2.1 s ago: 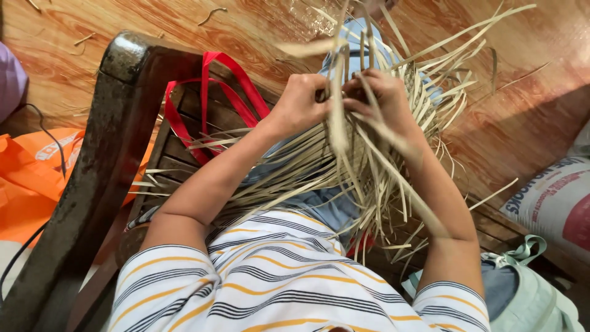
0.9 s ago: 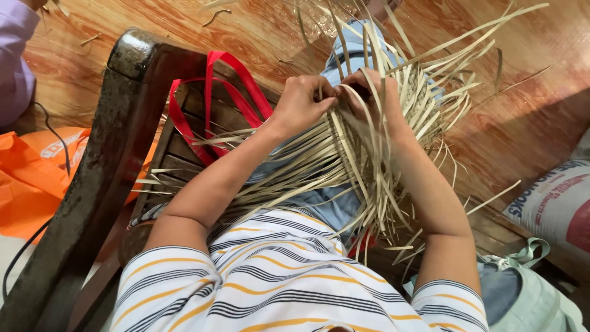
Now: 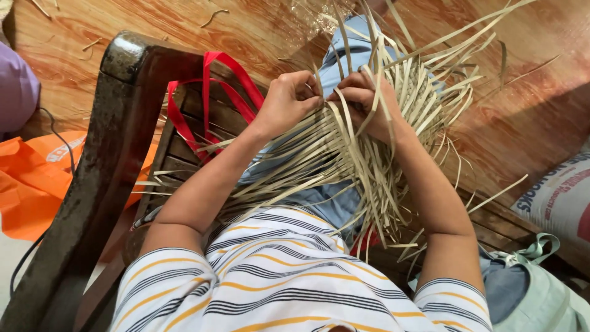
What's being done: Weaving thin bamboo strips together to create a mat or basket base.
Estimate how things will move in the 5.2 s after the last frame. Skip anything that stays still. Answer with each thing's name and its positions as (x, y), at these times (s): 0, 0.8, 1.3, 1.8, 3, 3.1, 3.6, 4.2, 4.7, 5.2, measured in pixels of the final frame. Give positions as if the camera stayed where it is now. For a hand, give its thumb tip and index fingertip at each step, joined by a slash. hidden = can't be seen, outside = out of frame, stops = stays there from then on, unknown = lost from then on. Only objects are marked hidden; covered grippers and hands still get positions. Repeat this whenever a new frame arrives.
partly woven bamboo mat: (367, 135) (371, 133) (382, 119) (385, 121) (386, 117) (386, 116) (386, 118) (384, 116) stops
left hand: (318, 105)/(319, 97) (334, 97)/(327, 74) (338, 26)/(345, 25) (300, 11)/outside (380, 60)/(388, 52) (378, 59)/(384, 52) (372, 56)/(375, 50) (374, 60)/(376, 59) (385, 61)/(379, 58) (382, 59)/(379, 58)
right hand: (337, 98)/(334, 100) (327, 115)/(337, 105) (336, 116)/(342, 102) (410, 20)/(421, 4) (388, 67)/(388, 57) (388, 67)/(388, 58) (386, 70)/(390, 63) (386, 68)/(386, 58) (396, 64)/(390, 42) (395, 71)/(392, 34)

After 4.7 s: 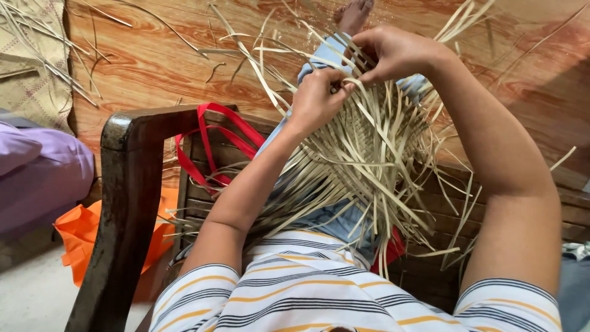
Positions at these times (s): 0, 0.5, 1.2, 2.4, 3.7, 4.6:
left hand: (351, 87)/(348, 85) (348, 85)/(347, 85) (346, 90)/(349, 82) (354, 93)/(357, 93) (346, 98)/(359, 86) (354, 99)/(360, 92)
right hand: (362, 88)/(352, 69) (362, 94)/(350, 63) (353, 75)/(351, 74) (372, 100)/(369, 93) (370, 87)/(368, 84) (373, 97)/(376, 84)

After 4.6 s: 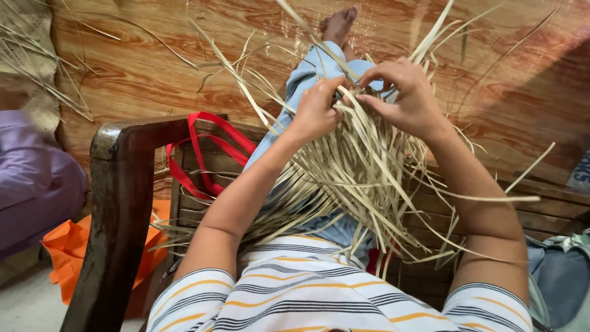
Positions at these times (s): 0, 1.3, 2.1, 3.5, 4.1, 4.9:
left hand: (343, 101)/(348, 94) (356, 100)/(357, 90) (353, 95)/(346, 85) (349, 93)/(349, 87) (338, 76)/(338, 73) (282, 91)/(290, 91)
right hand: (361, 98)/(362, 85) (374, 89)/(363, 81) (372, 100)/(359, 85) (349, 109)/(350, 107) (341, 144)/(325, 140) (343, 171)/(325, 152)

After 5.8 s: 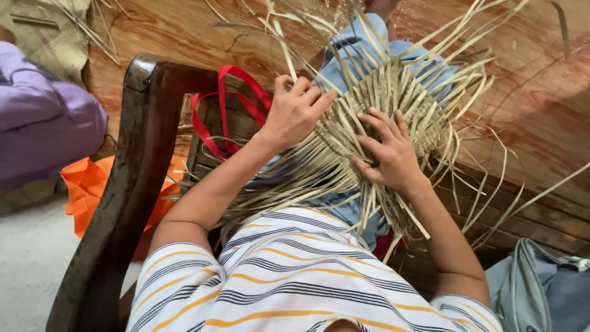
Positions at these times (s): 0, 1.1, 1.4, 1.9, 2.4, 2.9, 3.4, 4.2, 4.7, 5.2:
left hand: (327, 97)/(329, 95) (349, 71)/(354, 73) (350, 64)/(361, 61) (300, 55)/(302, 44) (311, 114)/(321, 110) (310, 106)/(319, 105) (318, 93)/(327, 93) (339, 74)/(339, 71) (336, 75)/(335, 73) (351, 66)/(372, 43)

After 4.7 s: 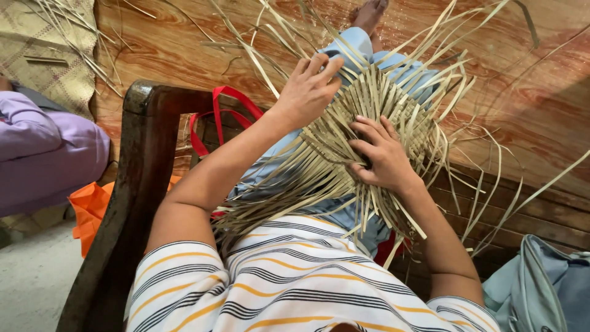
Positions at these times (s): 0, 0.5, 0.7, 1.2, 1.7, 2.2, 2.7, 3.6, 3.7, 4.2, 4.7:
partly woven bamboo mat: (369, 127) (372, 124) (375, 124) (379, 125) (382, 128) (383, 128) (384, 133) (388, 134) (386, 132) (386, 121) (386, 121)
left hand: (328, 86)/(327, 85) (342, 77)/(362, 55) (353, 61)/(375, 44) (380, 62)/(394, 65) (393, 72)/(419, 76) (414, 82)/(428, 85) (407, 89)/(433, 97) (424, 100)/(447, 108) (423, 111)/(446, 110) (445, 73)/(474, 81) (322, 68)/(350, 61)
right hand: (353, 163)/(350, 146) (352, 161)/(353, 144) (354, 161)/(352, 142) (356, 161)/(354, 141) (357, 161)/(354, 140) (357, 158)/(354, 137) (360, 161)/(356, 135) (500, 177)/(512, 169) (505, 183)/(518, 176) (505, 221)/(510, 217) (466, 118)/(448, 95)

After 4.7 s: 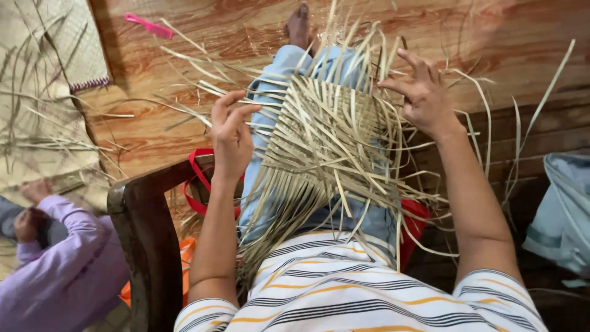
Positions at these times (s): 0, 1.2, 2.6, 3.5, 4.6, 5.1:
left hand: (245, 121)/(261, 107) (237, 134)/(248, 120) (245, 122)/(255, 109) (236, 117)/(253, 104) (233, 107)/(253, 99) outside
right hand: (410, 93)/(380, 83) (360, 73)/(337, 79) (477, 75)/(483, 48) (504, 211)/(513, 216) unknown

